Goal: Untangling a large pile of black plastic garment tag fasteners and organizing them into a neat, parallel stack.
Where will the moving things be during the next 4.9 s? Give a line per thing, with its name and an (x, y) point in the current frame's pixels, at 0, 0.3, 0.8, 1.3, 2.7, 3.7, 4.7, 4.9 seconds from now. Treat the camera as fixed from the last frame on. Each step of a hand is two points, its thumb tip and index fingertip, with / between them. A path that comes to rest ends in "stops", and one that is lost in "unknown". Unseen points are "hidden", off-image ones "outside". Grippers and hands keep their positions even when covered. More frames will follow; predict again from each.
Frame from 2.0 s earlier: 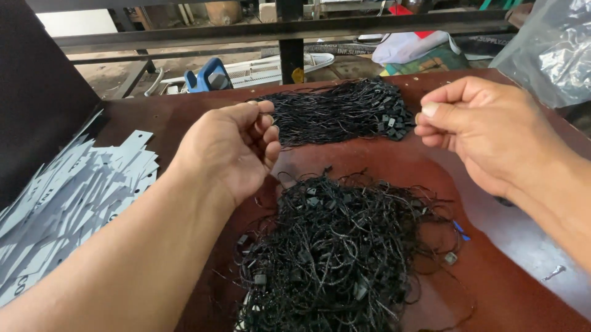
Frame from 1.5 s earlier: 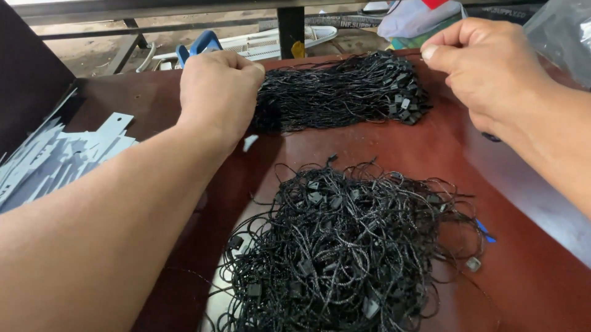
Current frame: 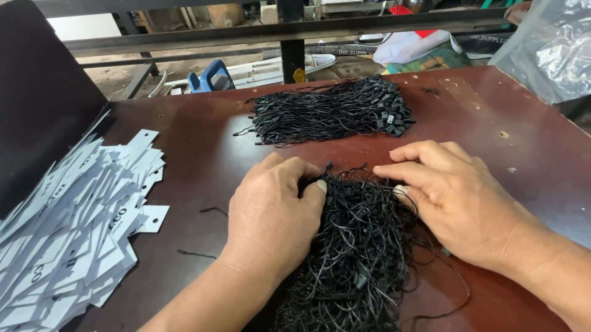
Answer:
black string tag fastener: hidden hidden (399, 185) (381, 177) (353, 161) (349, 143) (336, 87) (333, 93)
left hand: (317, 183)/(321, 179) (319, 183)/(321, 180) (317, 181)/(321, 178) (320, 162)/(316, 168) (262, 154)/(265, 183) (259, 147)/(259, 166) (266, 105)/(266, 111) (260, 112)/(268, 114)
right hand: (406, 192)/(378, 170) (410, 183)/(398, 182) (435, 173)/(438, 176) (432, 172)/(443, 167) (443, 161)/(439, 149) (445, 135)/(442, 136) (401, 73)/(404, 75) (395, 81)/(396, 80)

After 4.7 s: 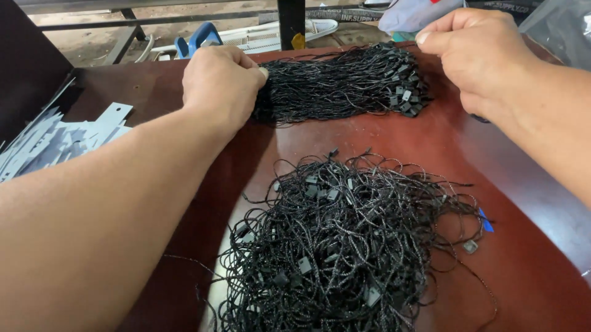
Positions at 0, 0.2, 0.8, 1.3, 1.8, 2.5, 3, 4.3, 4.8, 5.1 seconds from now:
black string tag fastener: hidden hidden hidden hidden hidden hidden hidden (418, 167) (425, 122) (418, 133)
left hand: (258, 75)/(258, 83) (251, 84)/(261, 87) (331, 177)/(324, 172) (327, 181)/(323, 182) (325, 180)/(323, 181) (323, 179)/(323, 183) (325, 180)/(323, 184) (340, 174)/(336, 171) (465, 134)/(437, 144) (409, 116)/(403, 149)
right hand: (419, 39)/(423, 41) (411, 49)/(413, 48) (404, 198)/(385, 180) (418, 185)/(417, 189) (411, 193)/(403, 183) (437, 177)/(429, 162) (438, 173)/(417, 172) (459, 150)/(446, 133) (436, 80)/(439, 80) (426, 87)/(431, 106)

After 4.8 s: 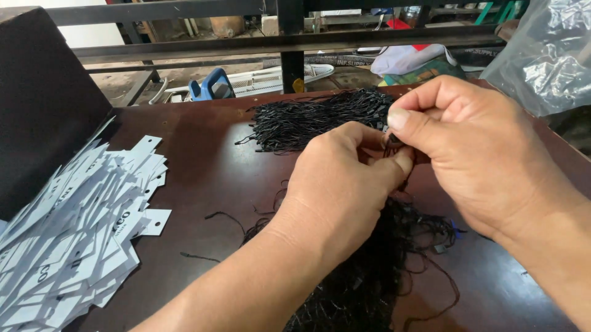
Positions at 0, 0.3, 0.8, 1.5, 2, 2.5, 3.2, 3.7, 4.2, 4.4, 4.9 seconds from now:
black string tag fastener: (389, 148) (384, 156) (382, 150) (384, 170) (407, 139) (345, 164) hidden hidden (416, 137) (439, 108) (361, 164)
left hand: (412, 155)/(397, 163) (375, 143)/(371, 166) (362, 128)/(370, 148) (358, 156)/(357, 178) (357, 206)/(342, 211) (321, 147)/(317, 134) (330, 172)/(316, 169) (397, 131)/(398, 144) (395, 174)/(400, 192) (355, 158)/(353, 185) (278, 170)/(287, 183)
right hand: (395, 118)/(397, 118) (389, 123)/(393, 136) (411, 131)/(392, 116) (412, 178)/(400, 180) (444, 112)/(424, 114) (409, 206)/(401, 206) (418, 198)/(410, 179) (373, 187)/(359, 165) (474, 73)/(460, 82) (518, 49)/(512, 38) (446, 154)/(428, 148)

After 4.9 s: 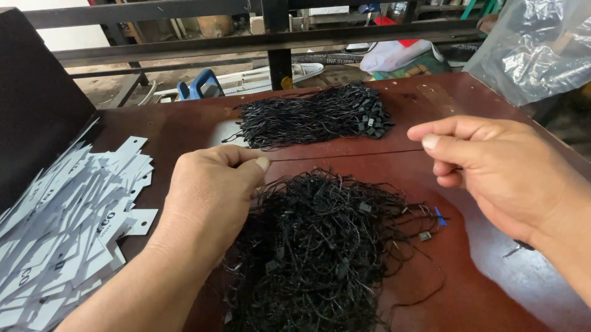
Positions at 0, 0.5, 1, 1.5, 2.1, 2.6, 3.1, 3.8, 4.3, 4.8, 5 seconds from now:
black string tag fastener: (346, 155) (338, 155) (334, 166) (331, 166) (320, 97) (316, 99) hidden hidden hidden hidden hidden
black string tag fastener: hidden hidden hidden hidden hidden hidden hidden hidden hidden (371, 208) (382, 201)
left hand: (264, 164)/(274, 176) (259, 164)/(267, 170) (258, 166)/(257, 178) (251, 169)/(255, 179) (248, 101)/(242, 117) (252, 109)/(251, 117) (237, 112)/(241, 110) (317, 196)/(315, 201) (316, 191)/(313, 198) (320, 181)/(316, 177) (362, 211)/(346, 186)
right hand: (429, 143)/(412, 138) (418, 148)/(412, 137) (409, 156)/(408, 158) (410, 158)/(410, 159) (393, 94)/(394, 95) (379, 91)/(379, 91) (400, 126)/(394, 121) (391, 206)/(391, 212) (382, 225)/(379, 221) (396, 210)/(388, 209) (402, 197)/(393, 197)

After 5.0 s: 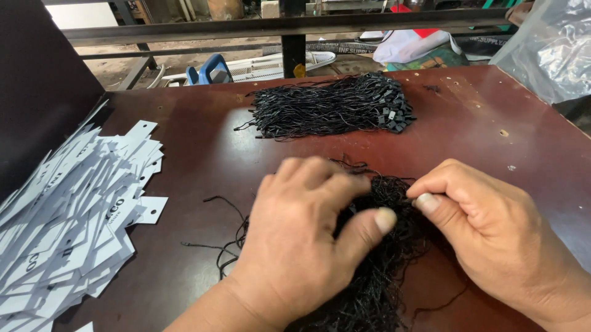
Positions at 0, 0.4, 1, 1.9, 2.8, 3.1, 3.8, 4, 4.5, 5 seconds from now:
black string tag fastener: (402, 201) (399, 184) (450, 104) (342, 141) (331, 97) hidden hidden hidden hidden hidden
black string tag fastener: hidden hidden hidden hidden hidden hidden hidden hidden (394, 207) (408, 202)
left hand: (385, 213)/(367, 184) (330, 158)/(335, 163) (413, 166)/(402, 205) (255, 145)/(252, 165) (260, 106)/(265, 110) (244, 107)/(254, 106) (327, 202)/(326, 201) (328, 202)/(326, 201) (326, 204)/(324, 203) (326, 203)/(324, 197)
right hand: (425, 198)/(414, 197) (434, 189)/(426, 175) (513, 36)/(506, 32) (435, 137)/(436, 140) (399, 88)/(399, 89) (425, 83)/(419, 78) (403, 223)/(398, 220) (419, 205)/(415, 210) (415, 207)/(412, 209) (432, 195)/(419, 192)

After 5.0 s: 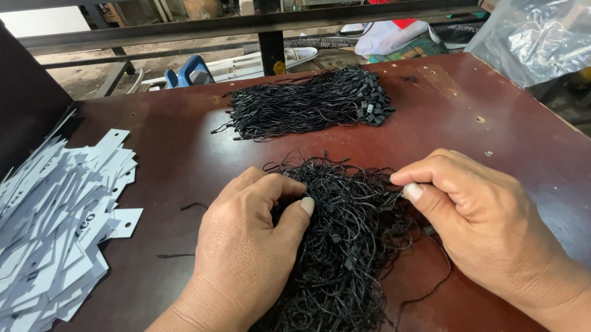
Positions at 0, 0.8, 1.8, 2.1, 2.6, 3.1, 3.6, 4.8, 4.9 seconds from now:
black string tag fastener: (388, 196) (394, 193) (383, 150) (394, 135) (373, 178) (354, 149) (335, 164) (310, 82) (309, 84)
left hand: (305, 203)/(304, 196) (305, 202)/(304, 196) (358, 178)/(346, 208) (353, 155)/(341, 181) (341, 187)/(319, 212) (310, 143)/(302, 157) (255, 176)/(233, 203) (234, 93)/(236, 103) (236, 96)/(238, 106)
right hand: (411, 187)/(398, 184) (418, 184)/(408, 176) (402, 117)/(410, 116) (440, 101)/(448, 87) (412, 162)/(407, 165) (410, 174)/(401, 175) (424, 158)/(422, 157) (382, 72)/(380, 74) (381, 74)/(378, 76)

